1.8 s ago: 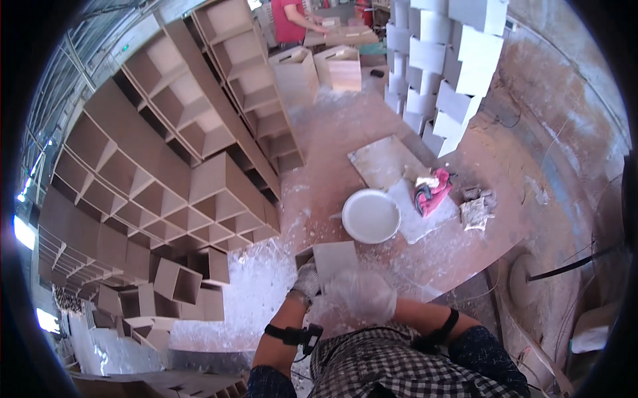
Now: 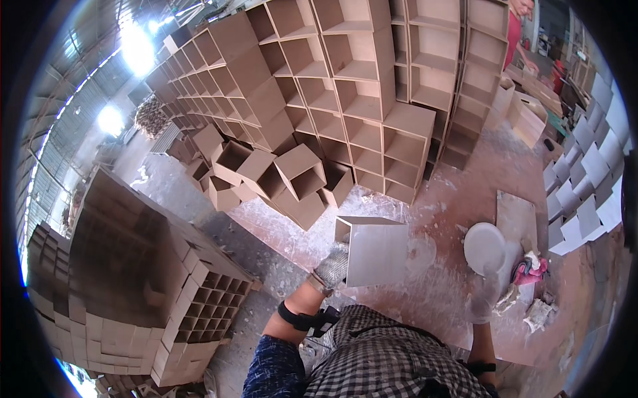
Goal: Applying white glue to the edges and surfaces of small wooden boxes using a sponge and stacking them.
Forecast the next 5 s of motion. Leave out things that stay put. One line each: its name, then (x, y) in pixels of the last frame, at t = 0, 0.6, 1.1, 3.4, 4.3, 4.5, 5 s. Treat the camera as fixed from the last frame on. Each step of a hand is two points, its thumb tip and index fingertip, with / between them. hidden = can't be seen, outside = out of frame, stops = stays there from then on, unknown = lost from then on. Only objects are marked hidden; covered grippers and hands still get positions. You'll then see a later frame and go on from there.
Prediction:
right hand: (475, 282)/(485, 267) (406, 272)/(419, 242) (455, 340)/(451, 343) outside outside outside outside

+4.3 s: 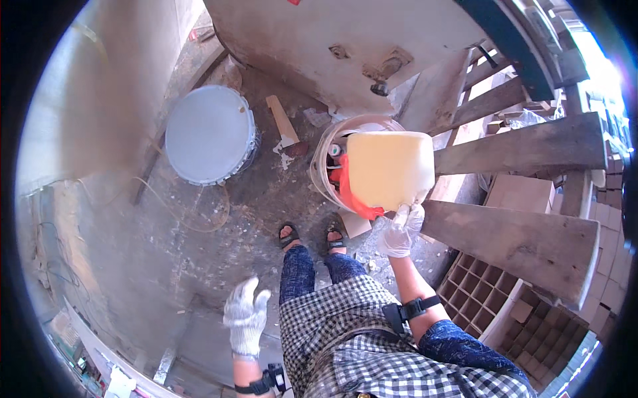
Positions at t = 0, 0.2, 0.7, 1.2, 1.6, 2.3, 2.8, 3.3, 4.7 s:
yellow sponge piece: (389, 171) (389, 172) (375, 173) (365, 209) (374, 268) (332, 371) (120, 389) outside hidden
yellow foam sponge remainder: (391, 159) (395, 160) (382, 147) (399, 158) (407, 170) (386, 395) (385, 392) (364, 127) hidden
left hand: (266, 292)/(252, 282) (286, 253)/(268, 231) (343, 227)/(328, 177) (346, 262)/(339, 228) (383, 318)/(371, 231) (338, 352)/(319, 326) unknown
right hand: (403, 206)/(406, 198) (411, 212)/(410, 207) (412, 207)/(412, 192) (397, 233)/(406, 203) (407, 271)/(413, 266) (384, 376)/(376, 356) (407, 386)/(404, 370) (346, 170)/(350, 140) unknown

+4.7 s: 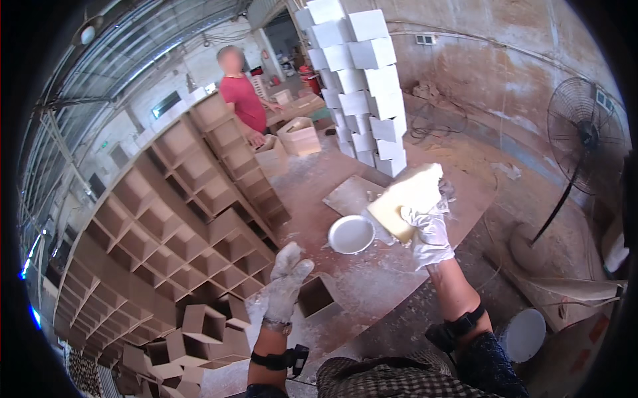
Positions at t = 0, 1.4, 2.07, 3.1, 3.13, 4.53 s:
yellow sponge piece: (407, 202) (381, 255) (385, 198) (417, 251) (418, 251) (408, 212)
left hand: (314, 264)/(299, 243) (352, 279)/(334, 267) (326, 311)/(303, 298) (327, 304)/(326, 299) (326, 306)/(325, 298) unknown
right hand: (408, 213)/(416, 192) (381, 260)/(370, 251) (388, 200)/(389, 184) (422, 250)/(421, 240) (420, 252)/(419, 242) (414, 212)/(412, 205)

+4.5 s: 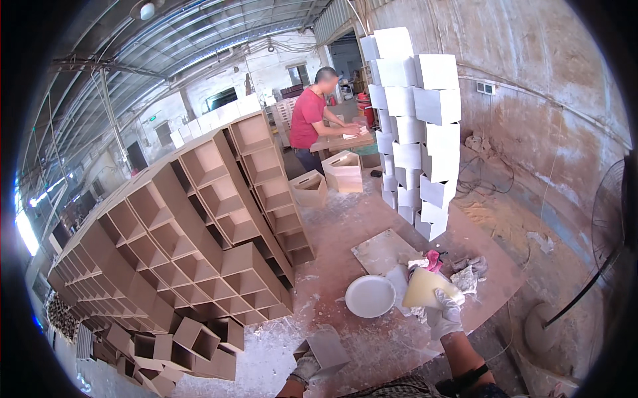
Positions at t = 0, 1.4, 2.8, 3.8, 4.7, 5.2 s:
yellow sponge piece: (431, 290) (416, 296) (367, 318) (324, 343) (332, 335) (340, 359)
right hand: (437, 292)/(437, 282) (422, 295)/(421, 282) (365, 319)/(367, 303) (330, 352)/(322, 338) (333, 341)/(326, 333) (338, 353)/(328, 340)

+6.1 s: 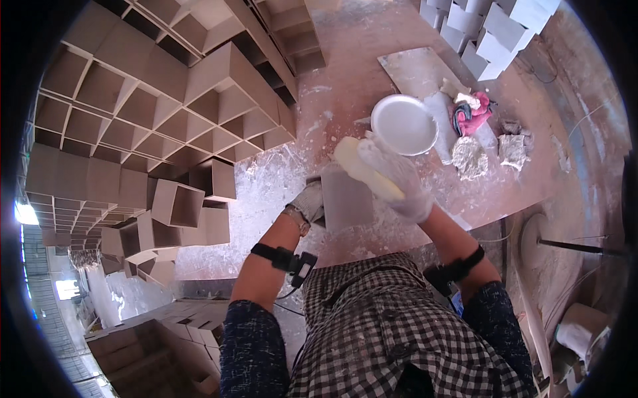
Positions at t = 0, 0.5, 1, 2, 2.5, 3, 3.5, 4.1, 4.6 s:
small open wooden box: (342, 199) (343, 203) (348, 200) (336, 219) (338, 210) (329, 214) (335, 210) (347, 220) (353, 223)
yellow sponge piece: (366, 169) (360, 178) (371, 179) (373, 212) (369, 194) (346, 218) (367, 232) (366, 249) (377, 255)
left hand: (345, 192)/(349, 178) (352, 200)/(357, 187) (356, 202)/(362, 190) (345, 224)/(353, 210) (339, 223)/(339, 203) (340, 223)/(341, 207) (340, 221)/(341, 207) (353, 219)/(354, 207) (355, 223)/(356, 213)
right hand: (371, 178)/(364, 150) (359, 196)/(347, 167) (376, 193)/(369, 166) (376, 222)/(366, 204) (374, 203)/(364, 182) (347, 229)/(335, 215) (377, 246)/(362, 228) (373, 257)/(359, 248) (378, 265)/(368, 257)

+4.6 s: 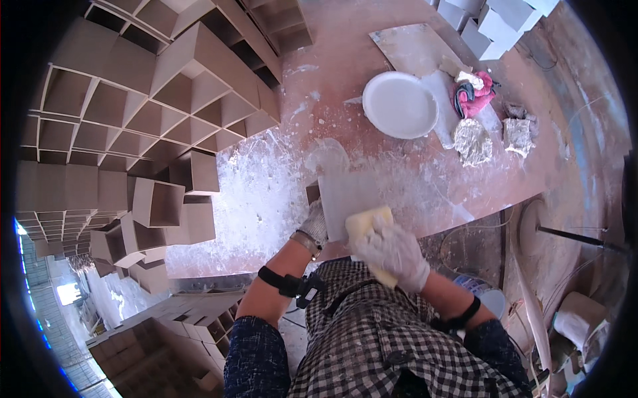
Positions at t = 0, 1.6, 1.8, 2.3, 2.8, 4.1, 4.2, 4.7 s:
small open wooden box: (346, 205) (351, 190) (343, 208) (336, 203) (343, 203) (354, 195) (363, 203) (397, 161)
yellow sponge piece: (372, 242) (391, 260) (381, 211) (381, 230) (387, 210) (476, 117) (459, 140) (525, 150)
left hand: (349, 205)/(350, 194) (348, 186)/(355, 180) (360, 193)/(366, 188) (349, 211)/(345, 195) (354, 215)/(353, 199) (351, 216)/(358, 203) (362, 221)/(370, 208) (422, 189)/(418, 179)
right hand: (374, 254)/(362, 245) (392, 265)/(391, 250) (379, 227)/(378, 206) (379, 246)/(376, 226) (379, 229)/(381, 197) (482, 131)/(485, 116) (464, 147)/(468, 132) (527, 153)/(530, 142)

